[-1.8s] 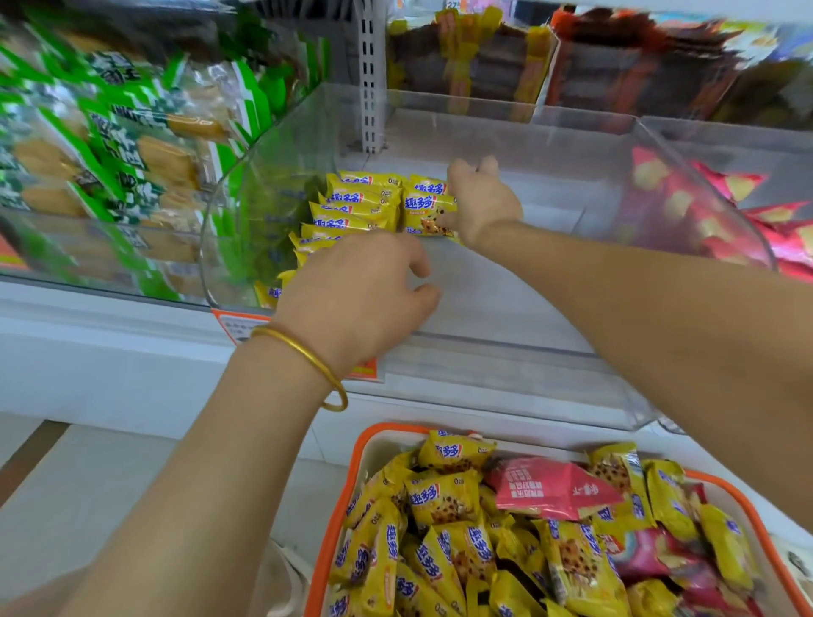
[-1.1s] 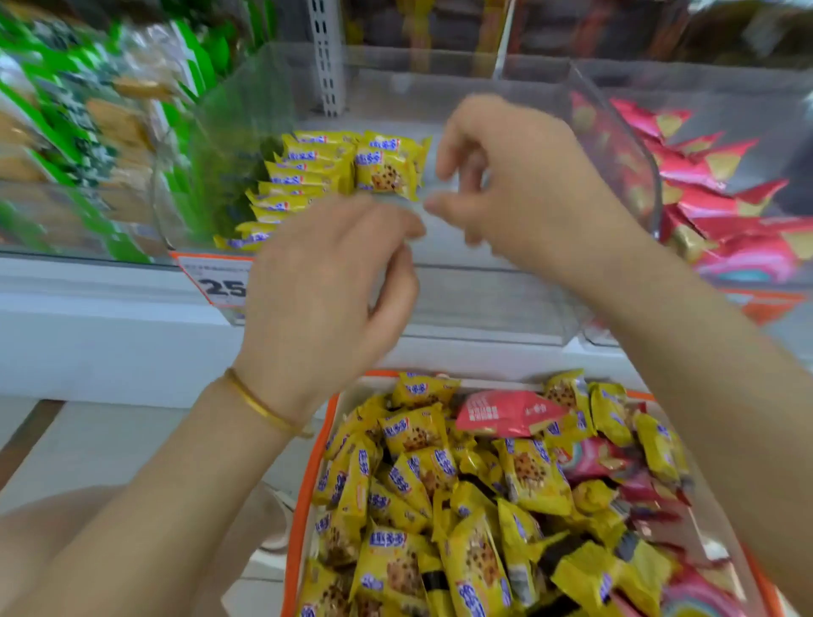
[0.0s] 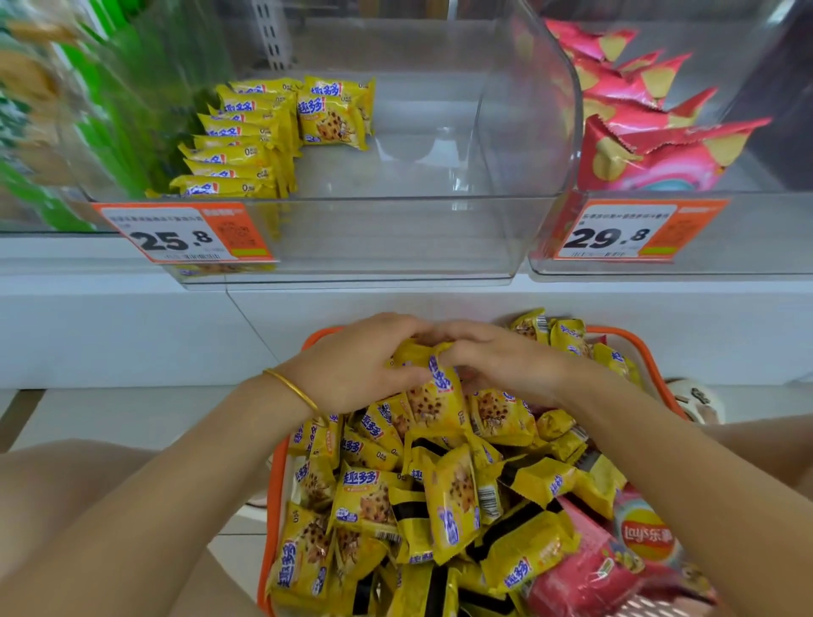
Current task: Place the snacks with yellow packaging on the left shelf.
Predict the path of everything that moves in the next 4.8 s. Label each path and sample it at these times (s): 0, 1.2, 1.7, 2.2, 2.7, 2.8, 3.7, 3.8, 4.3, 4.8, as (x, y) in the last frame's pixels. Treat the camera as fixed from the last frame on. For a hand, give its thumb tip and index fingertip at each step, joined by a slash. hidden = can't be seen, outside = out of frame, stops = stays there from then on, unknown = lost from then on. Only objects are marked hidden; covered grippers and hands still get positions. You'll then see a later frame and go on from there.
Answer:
yellow cookie packet: (432, 388) (325, 121) (322, 121) (335, 126) (330, 126) (330, 122) (326, 115) stops
yellow cookie packet: hidden hidden hidden hidden hidden hidden hidden hidden (417, 342) (377, 95)
left hand: (435, 367)/(443, 326) (289, 143)/(277, 182) (285, 142)/(273, 180) (282, 132)/(271, 174) (282, 130)/(268, 172) (281, 125)/(276, 161) (397, 344)/(396, 342) (399, 347)/(398, 342) (422, 361)/(421, 335) (302, 96)/(298, 128)
right hand: (433, 357)/(409, 344) (329, 121)/(324, 84) (326, 128)/(323, 70) (360, 97)/(355, 86) (357, 132)/(358, 78) (360, 120)/(358, 63) (418, 397)/(415, 383) (414, 398)/(413, 381) (417, 360)/(432, 309) (353, 98)/(380, 74)

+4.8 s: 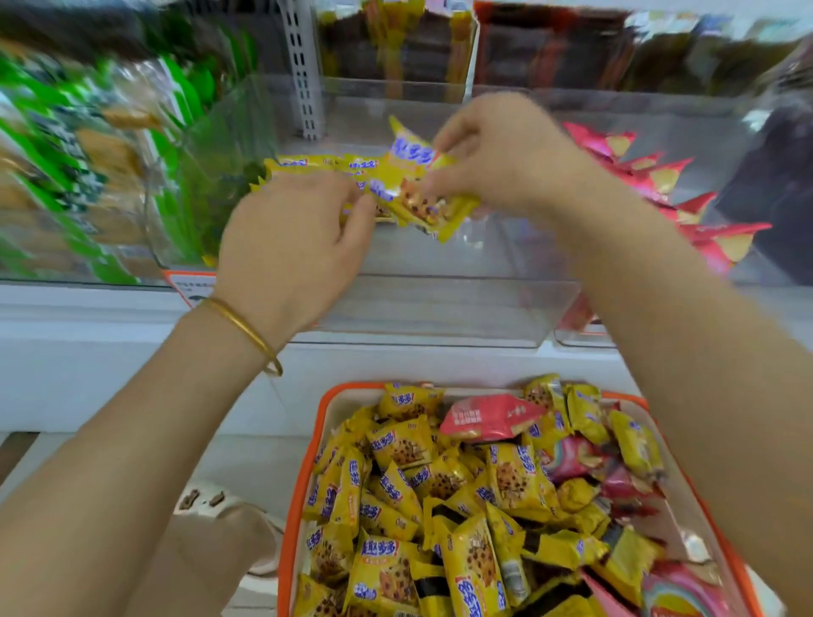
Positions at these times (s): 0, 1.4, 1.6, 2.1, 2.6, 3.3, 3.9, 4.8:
yellow cookie packet: (422, 182) (366, 211) stops
yellow cookie packet: (409, 402) (409, 402) (392, 400) (399, 389) (437, 340) (361, 216) stops
yellow cookie packet: (403, 443) (403, 443) (403, 443) (403, 443) (403, 443) (403, 443) (403, 443) (416, 431)
left hand: (371, 190)/(354, 209) (398, 385)/(388, 382) (390, 390)/(393, 379) (409, 392)/(407, 355) (413, 282)/(402, 282) (364, 237)/(342, 281) (381, 294)/(374, 302) (413, 433)/(409, 398)
right hand: (406, 187)/(428, 167) (425, 393)/(408, 391) (424, 407)/(407, 378) (405, 396)/(406, 380) (440, 351)/(439, 319) (361, 213)/(357, 181) (390, 220)/(379, 204) (414, 441)/(414, 415)

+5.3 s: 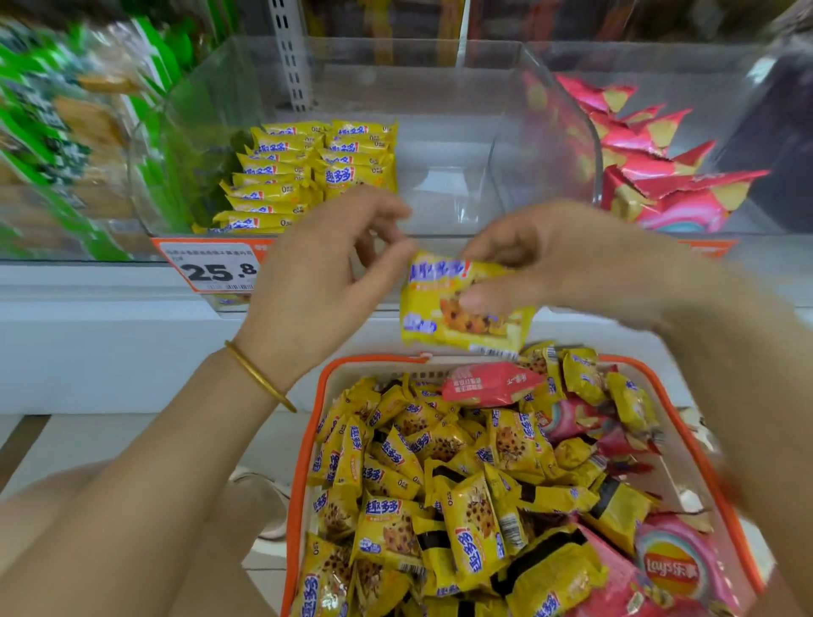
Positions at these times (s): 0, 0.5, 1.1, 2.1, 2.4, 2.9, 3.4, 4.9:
yellow cookie packet: (465, 305) (369, 196) (355, 199) (338, 198) stops
yellow cookie packet: hidden hidden hidden (384, 395) (405, 367) (382, 163) (353, 210) (344, 212)
left hand: (410, 239)/(411, 219) (361, 217)/(345, 235) (363, 225)/(351, 228) (375, 334)/(376, 323) (396, 340)/(403, 319) (326, 205)/(327, 207) (336, 229)/(332, 240) (392, 427)/(412, 349)
right hand: (457, 314)/(450, 293) (364, 200)/(365, 165) (356, 206)/(354, 154) (405, 377)/(399, 371) (416, 356)/(414, 349) (368, 170)/(384, 133) (349, 217)/(344, 167) (403, 359)/(409, 394)

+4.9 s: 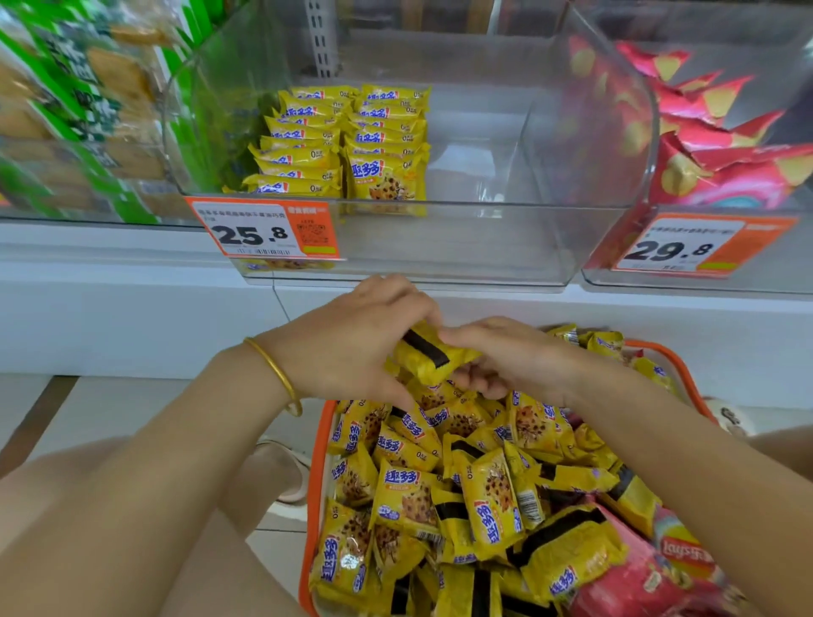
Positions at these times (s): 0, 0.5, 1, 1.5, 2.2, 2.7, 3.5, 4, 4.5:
yellow cookie packet: (432, 355) (454, 281) (384, 177) (377, 185) (383, 192) stops
yellow cookie packet: hidden hidden hidden hidden (417, 423) (432, 400) (390, 179) (388, 203) (383, 211)
left hand: (418, 399)/(440, 323) (466, 289)/(444, 243) (379, 207)/(359, 206) (376, 227)/(357, 206) (407, 329)/(401, 331) (418, 359)/(426, 314) (323, 183)/(338, 161) (325, 197)/(347, 185) (322, 195)/(341, 188)
right hand: (430, 332)/(436, 368) (470, 275)/(436, 275) (381, 186)/(380, 148) (378, 198)/(366, 153) (412, 413)/(425, 396) (422, 380)/(436, 376) (378, 176)/(388, 140) (372, 194)/(359, 163) (385, 187)/(372, 158)

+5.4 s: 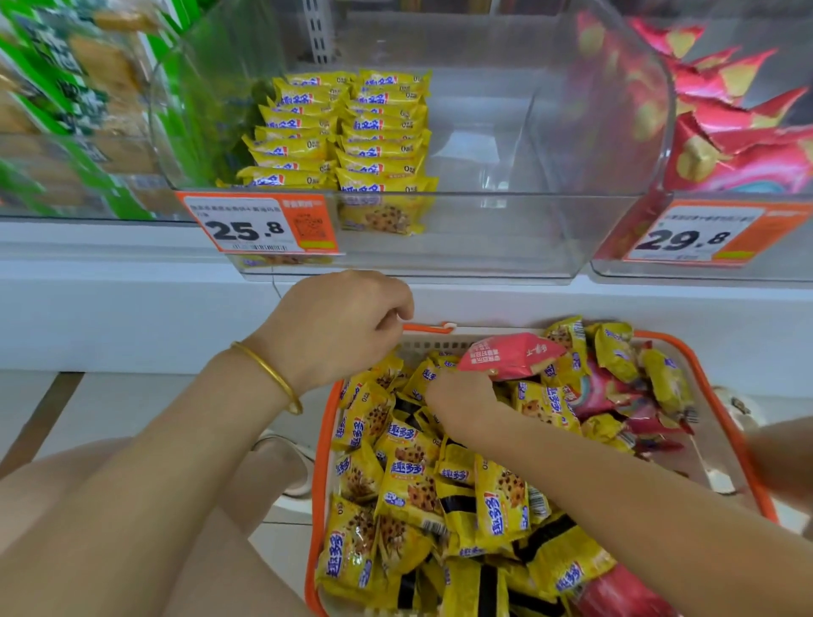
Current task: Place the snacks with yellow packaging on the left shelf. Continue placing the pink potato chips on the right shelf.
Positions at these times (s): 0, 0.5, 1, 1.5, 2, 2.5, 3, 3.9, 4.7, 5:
yellow cookie packet: (449, 389) (445, 377) (389, 127) (396, 214) (400, 216) (400, 216) (400, 216) hidden hidden hidden
yellow cookie packet: (502, 499) (502, 499) (502, 499) (502, 499) (504, 491) (477, 377) (414, 143) (386, 230) stops
left hand: (396, 303)/(416, 304) (410, 255)/(426, 251) (314, 188)/(313, 115) (343, 182)/(358, 128) (357, 186)/(366, 140) (357, 206)/(369, 134) (348, 194)/(338, 60) (356, 197)/(360, 212) (487, 325)/(493, 321) (522, 354)/(519, 303)
right hand: (460, 400)/(445, 401) (440, 380)/(443, 354) (371, 109)/(388, 85) (373, 227)/(397, 184) (484, 453)/(467, 426) (476, 389)/(471, 349) (400, 151)/(408, 101) (405, 210)/(412, 209) (518, 382)/(507, 329) (531, 353)/(525, 303)

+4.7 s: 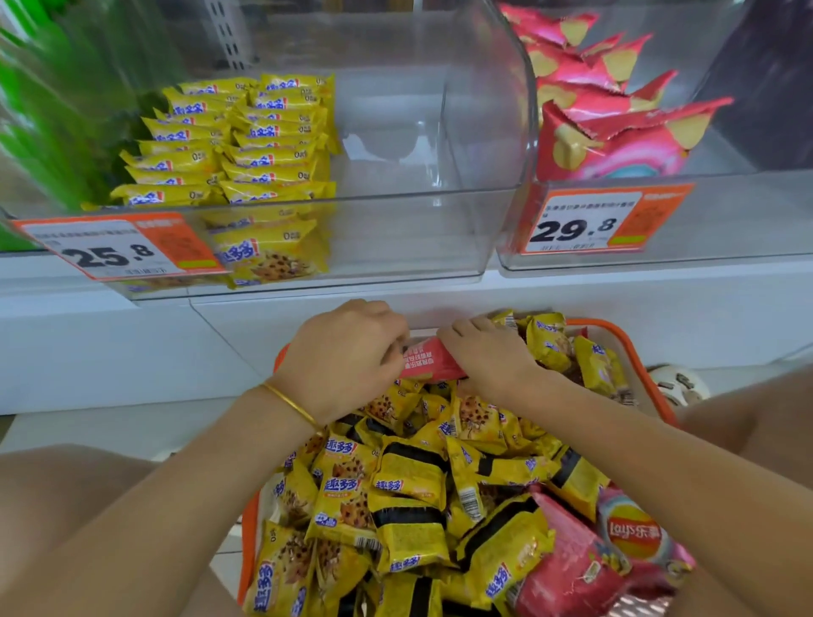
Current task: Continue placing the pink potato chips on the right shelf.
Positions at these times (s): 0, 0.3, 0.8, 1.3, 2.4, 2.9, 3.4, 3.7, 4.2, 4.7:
pink Lay's chip bag: (432, 359) (445, 352) (592, 322) outside (620, 79) stops
pink Lay's chip bag: (638, 534) (638, 534) (638, 534) (638, 534) (638, 534) (638, 534) (638, 534) (684, 530) (683, 435) outside
left hand: (401, 330)/(412, 325) (439, 357)/(437, 305) (618, 283)/(558, 227) (663, 15)/(639, 19) (677, 31)/(632, 19) (614, 356)/(609, 358) (591, 402)/(594, 399) (622, 421)/(614, 408) (666, 418)/(630, 393) outside
right hand: (455, 382)/(442, 329) (451, 355)/(445, 303) (625, 309)/(616, 261) outside (730, 15)/outside (652, 397)/(669, 391) (648, 516)/(646, 486) (667, 489)/(696, 477) (681, 394)/(659, 362) outside

